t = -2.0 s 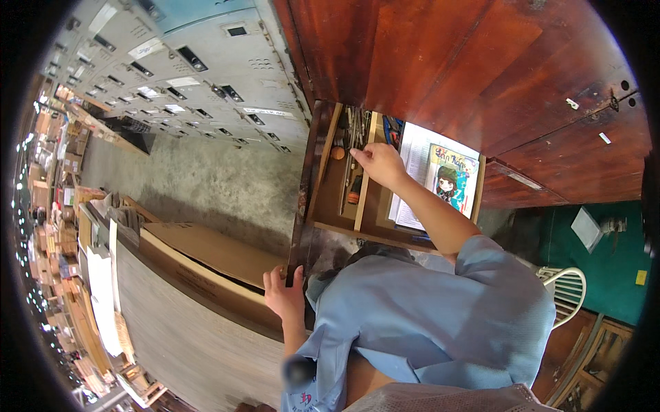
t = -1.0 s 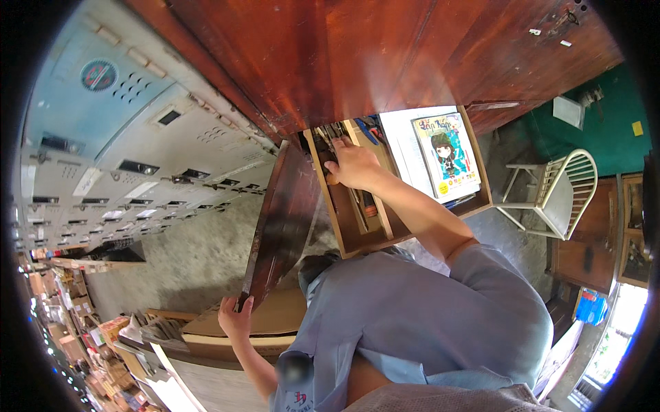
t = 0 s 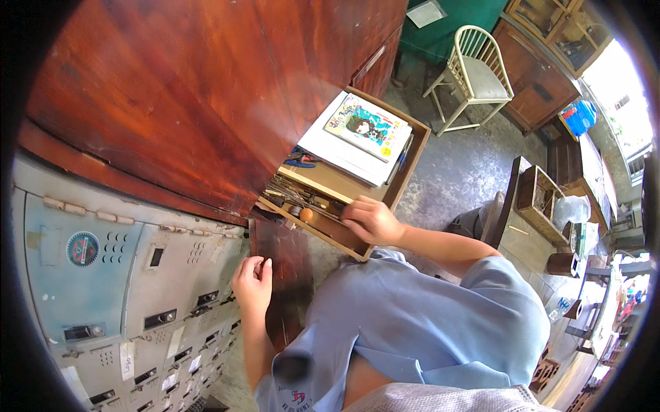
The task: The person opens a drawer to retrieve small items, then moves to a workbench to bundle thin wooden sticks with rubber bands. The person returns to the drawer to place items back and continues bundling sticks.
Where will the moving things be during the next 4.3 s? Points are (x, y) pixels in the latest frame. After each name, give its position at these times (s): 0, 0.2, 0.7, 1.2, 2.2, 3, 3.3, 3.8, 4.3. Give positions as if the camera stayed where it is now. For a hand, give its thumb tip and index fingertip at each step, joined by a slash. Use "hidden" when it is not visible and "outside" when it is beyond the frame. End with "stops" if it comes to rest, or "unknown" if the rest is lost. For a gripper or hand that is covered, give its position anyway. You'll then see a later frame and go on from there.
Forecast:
left hand: (266, 262)/(261, 263) (260, 260)/(257, 263) (246, 258)/(246, 263) (247, 258)/(246, 261) (248, 256)/(246, 258) (246, 259)/(246, 262) (251, 253)/(247, 253) (292, 219)/(288, 214) (297, 215)/(292, 212)
right hand: (348, 224)/(348, 220) (372, 225)/(370, 219) (412, 178)/(405, 179) (356, 199)/(350, 192) (297, 225)/(295, 202) (311, 213)/(310, 203) (313, 222)/(319, 209) (287, 212)/(290, 208) (369, 186)/(375, 178)

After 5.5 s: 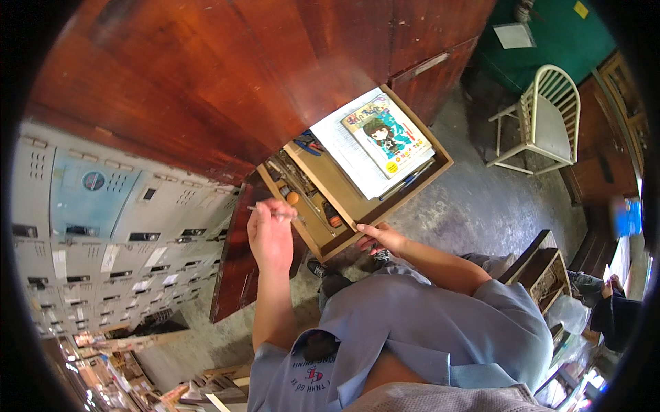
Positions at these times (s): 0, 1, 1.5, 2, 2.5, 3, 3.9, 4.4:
thin metal bit: (272, 212) (307, 230) (324, 243) (334, 252) (352, 253) (367, 248) (368, 177) (326, 162)
left hand: (255, 207)/(277, 207) (280, 217)/(299, 224) (302, 230)/(316, 237) (320, 247)/(336, 247) (342, 246)/(354, 250) (363, 249)/(364, 245) (357, 194)/(346, 191) (328, 175)/(323, 165)
right hand: (358, 226)/(358, 233) (393, 241)/(405, 240) (463, 312)/(483, 327) (460, 313)/(483, 328) unknown

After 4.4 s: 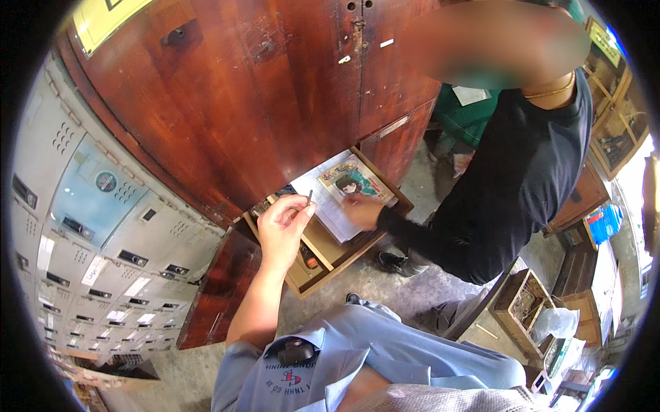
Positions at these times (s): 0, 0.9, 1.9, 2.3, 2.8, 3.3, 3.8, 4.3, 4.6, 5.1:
thin metal bit: (309, 198) (267, 232) (268, 236) (271, 230) hidden hidden hidden hidden hidden hidden
left hand: (311, 209)/(307, 201) (261, 232)/(258, 227) (261, 238)/(259, 234) (269, 233)/(269, 230) (282, 259)/(283, 257) (285, 259)/(285, 259) (289, 258)/(295, 255) (257, 227)/(265, 220) (256, 227)/(265, 219) (251, 229)/(264, 224)
right hand: (343, 274)/(347, 247) (301, 263)/(303, 258) (302, 254)/(299, 261) (346, 293)/(355, 286) (447, 348)/(470, 359) stops

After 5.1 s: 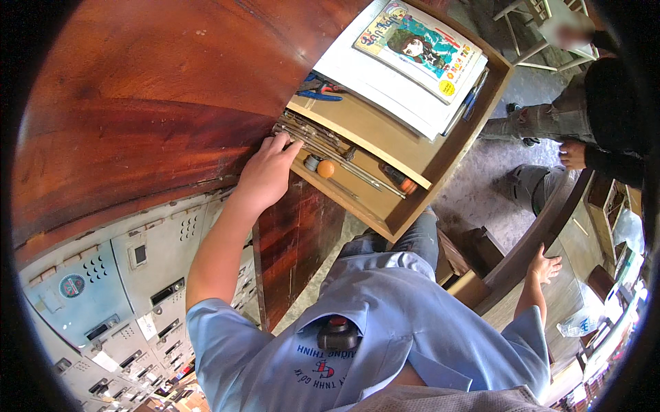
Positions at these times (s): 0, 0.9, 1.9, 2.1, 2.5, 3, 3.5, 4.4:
left hand: (282, 163)/(297, 145) (304, 156)/(310, 149) (304, 158)/(316, 139) (305, 161)/(313, 143) (308, 163)/(312, 150) (369, 196)/(366, 194) (372, 196)/(371, 192) (437, 101)/(442, 88)

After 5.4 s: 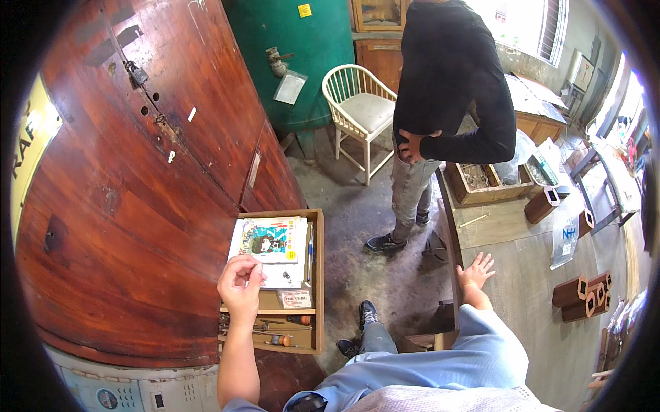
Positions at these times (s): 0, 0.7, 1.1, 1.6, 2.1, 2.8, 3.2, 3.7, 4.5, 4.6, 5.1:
wooden drawer with divider: (274, 281) (274, 281) (274, 281) (274, 281) (274, 281) (274, 281) (268, 290) (266, 279) (267, 285) (267, 284) (261, 278)
red-brown wooden cabinet door: (284, 379) (284, 379) (284, 379) (284, 379) (284, 379) (284, 379) (284, 379) (275, 388) (284, 387) (281, 385) (270, 384)
small metal bit: (258, 264) (252, 274) (252, 275) (237, 276) (233, 279) (286, 336) hidden hidden hidden hidden hidden
left hand: (257, 267)/(253, 266) (253, 276)/(248, 275) (251, 276)/(248, 276) (237, 279)/(231, 277) (234, 285)/(227, 283) (284, 341)/(283, 336) (237, 378)/(229, 376) outside (268, 410)/outside (265, 409)/outside (290, 349)/(286, 349)

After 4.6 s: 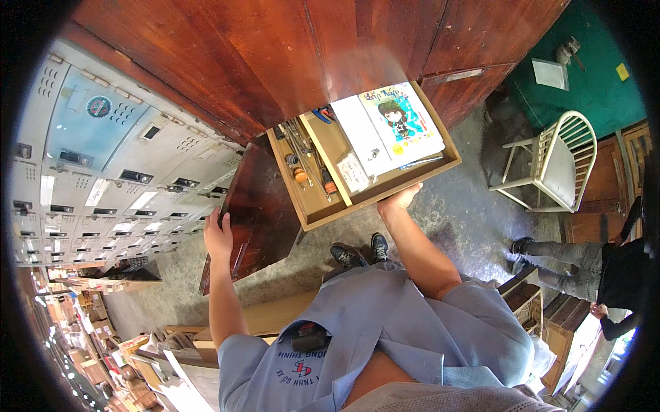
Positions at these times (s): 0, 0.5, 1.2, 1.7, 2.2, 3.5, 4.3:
wooden drawer with divider: (359, 154) (361, 151) (359, 143) (357, 138) (345, 130) hidden hidden
red-brown wooden cabinet door: (258, 216) (252, 210) (252, 210) (252, 210) (252, 210) (300, 209) (410, 155)
left hand: (225, 213)/(216, 207) (301, 207)/(299, 199) (281, 198)/(288, 197) (281, 195)/(288, 195) (257, 173)/(267, 174) (285, 250)/(277, 261) (421, 243)/(417, 245)
right hand: (423, 181)/(401, 164) (452, 140)/(440, 147) (436, 142)/(427, 151) (437, 126)/(426, 142) (431, 105)/(418, 120) (346, 109)/(346, 107) (392, 141)/(383, 140)

